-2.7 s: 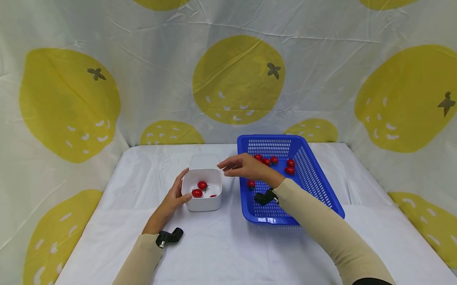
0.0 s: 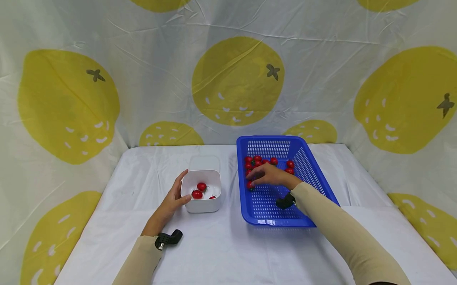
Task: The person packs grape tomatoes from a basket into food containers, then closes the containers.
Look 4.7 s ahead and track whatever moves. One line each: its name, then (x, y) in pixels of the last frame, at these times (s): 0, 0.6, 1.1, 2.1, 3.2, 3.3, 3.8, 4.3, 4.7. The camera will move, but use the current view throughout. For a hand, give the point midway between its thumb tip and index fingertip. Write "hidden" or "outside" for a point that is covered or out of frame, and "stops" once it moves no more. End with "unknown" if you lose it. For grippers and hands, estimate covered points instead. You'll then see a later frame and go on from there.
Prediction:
red grape tomato: (251, 186) (251, 186) (250, 187) (250, 179) (246, 166) (244, 165) (234, 164) (224, 167) (217, 170)
right hand: (254, 182) (254, 186) (255, 188) (255, 180) (251, 166) (250, 165) (240, 165) (229, 167) (222, 171)

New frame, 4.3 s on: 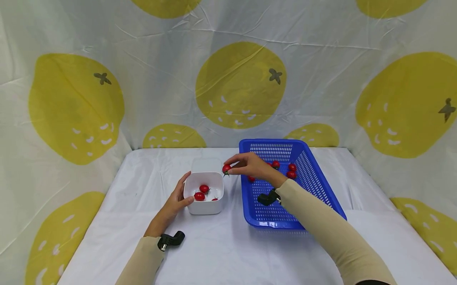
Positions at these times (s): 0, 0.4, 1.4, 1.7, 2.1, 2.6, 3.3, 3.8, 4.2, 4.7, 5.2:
red grape tomato: (226, 169) (219, 172) (217, 177) (217, 177) (213, 192) stops
right hand: (231, 169) (224, 173) (221, 177) (221, 178) (221, 178) (222, 176) (232, 169) (243, 165) (251, 161) (264, 158) (269, 161)

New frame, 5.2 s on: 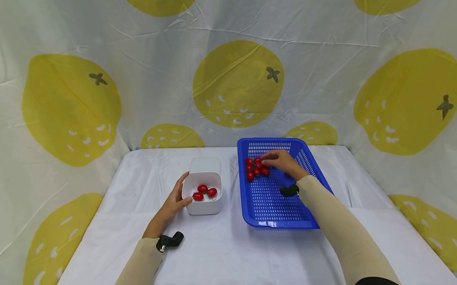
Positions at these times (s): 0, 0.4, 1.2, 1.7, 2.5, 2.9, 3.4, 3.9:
red grape tomato: (265, 171) (265, 171) (265, 171) (264, 171) (264, 170) (264, 170) (262, 164) (258, 160)
right hand: (267, 161) (269, 163) (268, 170) (269, 171) (269, 171) (268, 169) (265, 164) (262, 160)

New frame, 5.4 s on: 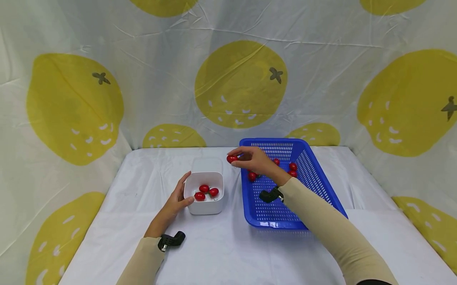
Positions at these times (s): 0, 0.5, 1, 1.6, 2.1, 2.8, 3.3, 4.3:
red grape tomato: (231, 159) (223, 168) (219, 172) (217, 180) (213, 198) stops
right hand: (235, 160) (225, 168) (222, 173) (219, 181) (219, 184) (219, 183) (225, 171) (244, 163)

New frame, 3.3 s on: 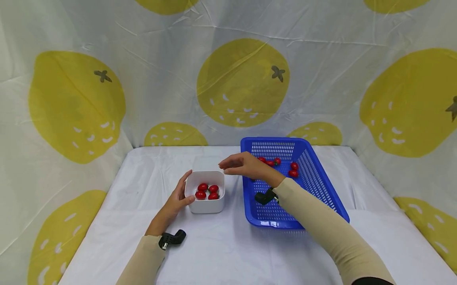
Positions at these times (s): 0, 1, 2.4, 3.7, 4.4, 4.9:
right hand: (226, 170) (246, 163) (261, 163) (262, 173) stops

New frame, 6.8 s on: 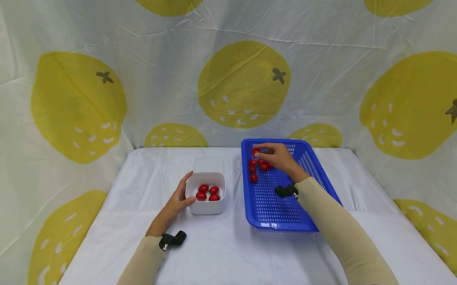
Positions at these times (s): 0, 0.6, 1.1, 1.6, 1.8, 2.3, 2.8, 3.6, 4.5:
red grape tomato: (255, 151) (242, 158) (228, 168) (219, 175) (219, 176) (218, 180) (217, 180) (219, 196) (219, 196)
right hand: (259, 152) (246, 158) (232, 168) (223, 176) (222, 177) (221, 180) (221, 181) (221, 180) (236, 167)

